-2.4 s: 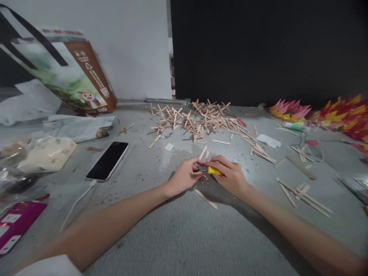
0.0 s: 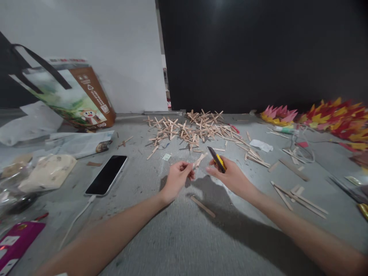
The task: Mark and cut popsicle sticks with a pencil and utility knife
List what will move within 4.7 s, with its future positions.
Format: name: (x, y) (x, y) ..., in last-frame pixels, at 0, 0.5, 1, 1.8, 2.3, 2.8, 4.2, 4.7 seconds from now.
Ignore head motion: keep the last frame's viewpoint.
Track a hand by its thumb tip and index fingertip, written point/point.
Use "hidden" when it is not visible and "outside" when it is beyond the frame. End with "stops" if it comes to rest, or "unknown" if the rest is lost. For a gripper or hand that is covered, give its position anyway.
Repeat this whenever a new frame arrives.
yellow and black utility knife: (218, 160) (202, 182) (156, 245) (216, 159) (211, 167) (212, 168) (210, 176) (210, 178)
left hand: (195, 163)/(192, 170) (194, 164)/(192, 171) (195, 164)/(193, 170) (203, 171)/(200, 179) (192, 164)/(193, 169) (193, 165)/(194, 172) (190, 170)/(193, 172) (190, 168)/(193, 173)

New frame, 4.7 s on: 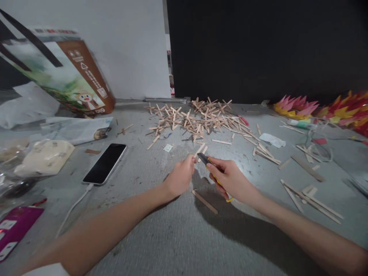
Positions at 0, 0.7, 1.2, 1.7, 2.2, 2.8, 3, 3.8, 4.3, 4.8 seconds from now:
yellow and black utility knife: (215, 174) (215, 169) (215, 168) (215, 166) (215, 164) (216, 172) (213, 175) (212, 165) (220, 157) (220, 157)
wooden popsicle stick: (199, 153) (200, 152) (199, 152) (197, 149) (198, 150) (202, 156) (206, 160) (204, 166) (201, 160) (205, 158)
left hand: (193, 161)/(196, 166) (193, 161)/(195, 166) (192, 163)/(196, 166) (195, 156)/(195, 165) (195, 156)/(196, 165) (199, 165)/(200, 169) (200, 176)/(204, 173) (203, 168)/(199, 178) (200, 161)/(201, 169) (201, 165)/(200, 174)
right hand: (207, 165)/(205, 173) (206, 166)/(204, 173) (207, 167)/(206, 173) (206, 166)/(201, 167) (211, 164)/(203, 155) (217, 168)/(204, 160) (217, 169)/(201, 161) (217, 168)/(205, 162) (215, 157)/(215, 159) (206, 160)/(210, 158)

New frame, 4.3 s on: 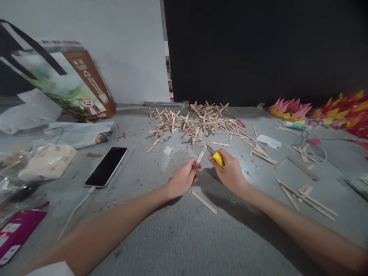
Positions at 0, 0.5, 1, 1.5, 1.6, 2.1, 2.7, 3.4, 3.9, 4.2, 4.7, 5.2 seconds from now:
yellow and black utility knife: (218, 159) (218, 158) (221, 155) (213, 172) (208, 178) (214, 162) (213, 162) (212, 167) (208, 174) (210, 168) (207, 164) (213, 178)
wooden popsicle stick: (200, 162) (203, 159) (205, 164) (195, 161) (193, 160) (191, 151) (195, 151) (196, 154) (195, 152) (193, 150) (193, 150) (204, 159)
left hand: (198, 163)/(199, 171) (200, 166)/(198, 175) (201, 166)/(201, 174) (195, 156)/(199, 166) (201, 161)/(202, 168) (196, 158)/(196, 166) (194, 159)/(196, 168) (194, 160)/(193, 170) (193, 158)/(193, 169) (193, 156)/(194, 166) (194, 155)/(194, 165) unknown
right hand: (212, 158)/(213, 160) (204, 161)/(208, 159) (209, 157)/(210, 158) (211, 170)/(207, 169) (212, 175)/(204, 175) (210, 164)/(211, 162) (210, 164)/(202, 154) (206, 167)/(202, 172) (202, 167)/(203, 175) (203, 168)/(200, 172) (207, 170)/(200, 160) (215, 170)/(201, 163)

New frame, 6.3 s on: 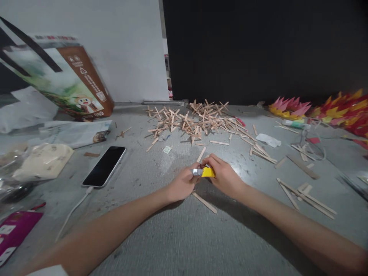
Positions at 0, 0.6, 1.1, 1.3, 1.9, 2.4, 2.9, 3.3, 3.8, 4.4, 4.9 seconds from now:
yellow and black utility knife: (208, 172) (206, 174) (215, 171) (214, 173) (206, 170) (204, 172) (207, 168) (208, 167) (209, 169) (219, 162) (219, 168)
wooden popsicle stick: (202, 164) (201, 162) (198, 156) (198, 156) (201, 159) (196, 160) (196, 162) (196, 166) (196, 167) (197, 158) (200, 160)
left hand: (203, 172)/(203, 176) (206, 172)/(203, 174) (200, 166)/(202, 167) (200, 171)/(202, 160) (201, 168)/(202, 162) (200, 162)/(197, 165) (198, 168)/(196, 167) (200, 165)/(195, 171) (201, 164)/(195, 172) (195, 155)/(192, 161) (198, 157)/(197, 163)
right hand: (212, 172)/(203, 168) (214, 173)/(204, 169) (214, 171)/(204, 163) (213, 170)/(202, 162) (209, 171)/(202, 166) (210, 172)/(201, 169) (214, 169)/(205, 166) (211, 172)/(204, 166) (211, 171)/(205, 167) (211, 162)/(209, 161) (208, 166)/(211, 170)

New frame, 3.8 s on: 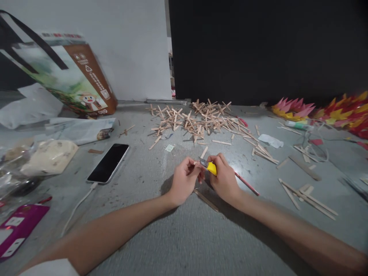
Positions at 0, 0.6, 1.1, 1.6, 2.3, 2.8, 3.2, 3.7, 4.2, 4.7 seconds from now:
yellow and black utility knife: (212, 168) (221, 161) (221, 167) (217, 174) (217, 165) (213, 168) (213, 169) (219, 179) (214, 179) (211, 174)
wooden popsicle stick: (199, 166) (200, 157) (203, 159) (197, 157) (197, 155) (199, 156) (197, 155) (195, 152) (201, 156) (202, 157)
left hand: (204, 163)/(198, 171) (198, 154)/(194, 160) (201, 155)/(200, 162) (203, 158)/(203, 163) (204, 163)/(203, 153) (203, 165)/(204, 156) (205, 162)/(203, 155) (204, 159)/(199, 152) (207, 165)/(199, 166) (206, 174)/(201, 166)
right hand: (213, 170)/(207, 165) (214, 161)/(211, 160) (211, 164)/(213, 169) (215, 173)/(208, 167) (215, 165)/(207, 158) (215, 169)/(205, 161) (211, 171)/(203, 170) (210, 161)/(206, 171) (218, 174)/(202, 164) (214, 170)/(202, 165)

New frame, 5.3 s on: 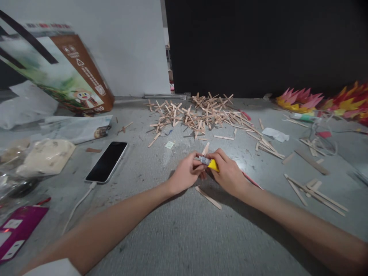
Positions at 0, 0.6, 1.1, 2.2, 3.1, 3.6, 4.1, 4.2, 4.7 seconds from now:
yellow and black utility knife: (212, 164) (221, 162) (219, 165) (215, 187) (214, 182) (216, 175) (228, 159) (228, 156) (224, 153)
wooden popsicle stick: (204, 153) (206, 158) (206, 155) (200, 174) (205, 165) (205, 160) (203, 157) (202, 156) (203, 153)
left hand: (208, 166)/(204, 161) (206, 172)/(206, 158) (210, 163)/(207, 159) (213, 164)/(204, 177) (205, 156)/(201, 161) (208, 157)/(203, 160) (204, 154)/(201, 157) (203, 152)/(199, 156) (198, 148)/(195, 151)
right hand: (212, 165)/(207, 161) (209, 160)/(210, 162) (210, 164)/(209, 164) (215, 177)/(205, 174) (213, 173)/(211, 173) (216, 167)/(214, 168) (220, 159)/(216, 155) (219, 157)/(217, 154) (213, 153)/(221, 161)

